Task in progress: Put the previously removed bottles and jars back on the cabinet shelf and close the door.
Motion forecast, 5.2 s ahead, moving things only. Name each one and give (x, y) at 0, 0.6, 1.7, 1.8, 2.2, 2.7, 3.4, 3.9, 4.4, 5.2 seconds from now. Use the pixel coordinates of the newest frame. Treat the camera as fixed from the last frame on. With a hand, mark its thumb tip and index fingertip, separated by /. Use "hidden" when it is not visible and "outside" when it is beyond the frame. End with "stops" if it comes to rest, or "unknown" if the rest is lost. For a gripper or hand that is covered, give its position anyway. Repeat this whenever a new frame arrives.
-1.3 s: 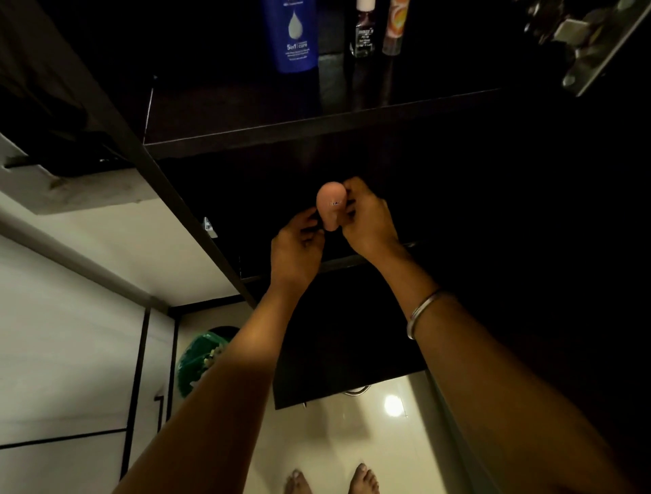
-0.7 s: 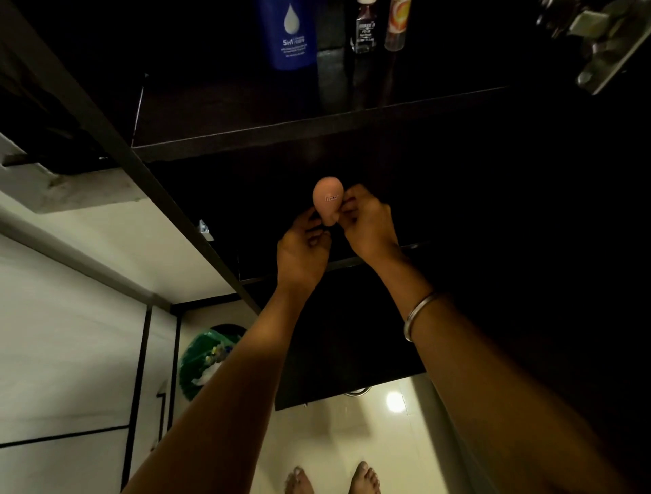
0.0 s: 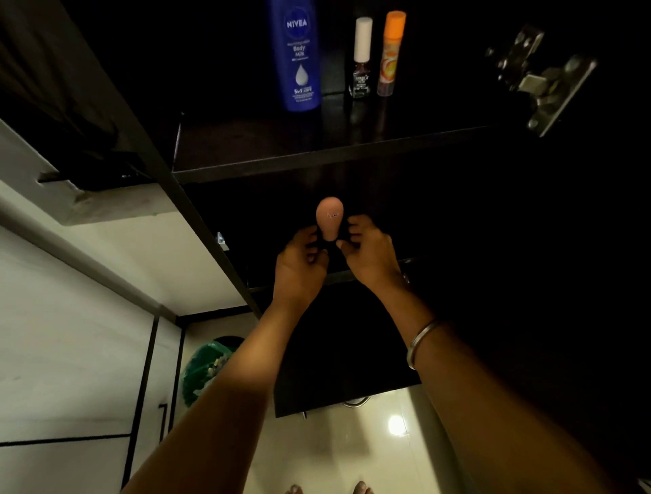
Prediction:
dark cabinet door with mirror: (580, 265) (580, 265) (580, 265) (580, 265) outside outside (592, 71) (445, 44) (434, 38) (422, 30)
left hand: (323, 251)/(318, 229) (294, 225)/(292, 162) unknown
right hand: (340, 244)/(350, 220) (347, 231)/(378, 156) unknown

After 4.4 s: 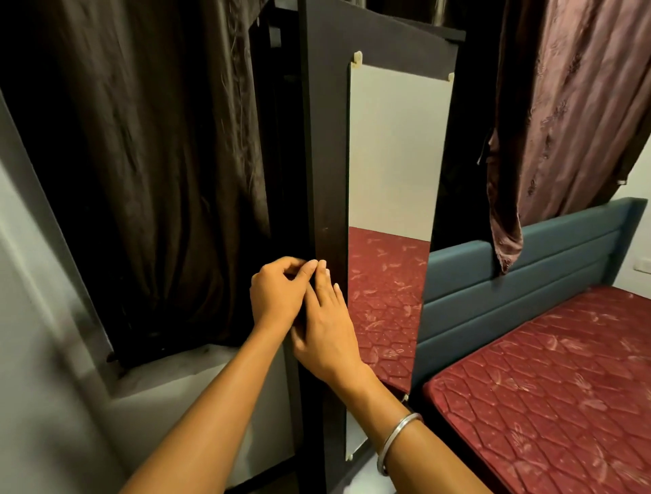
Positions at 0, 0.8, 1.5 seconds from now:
left hand: (312, 260)/(307, 262) (286, 240)/(280, 233) (288, 240)/(282, 233)
right hand: (292, 319)/(308, 266) (270, 307)/(282, 249) (267, 306)/(283, 248)

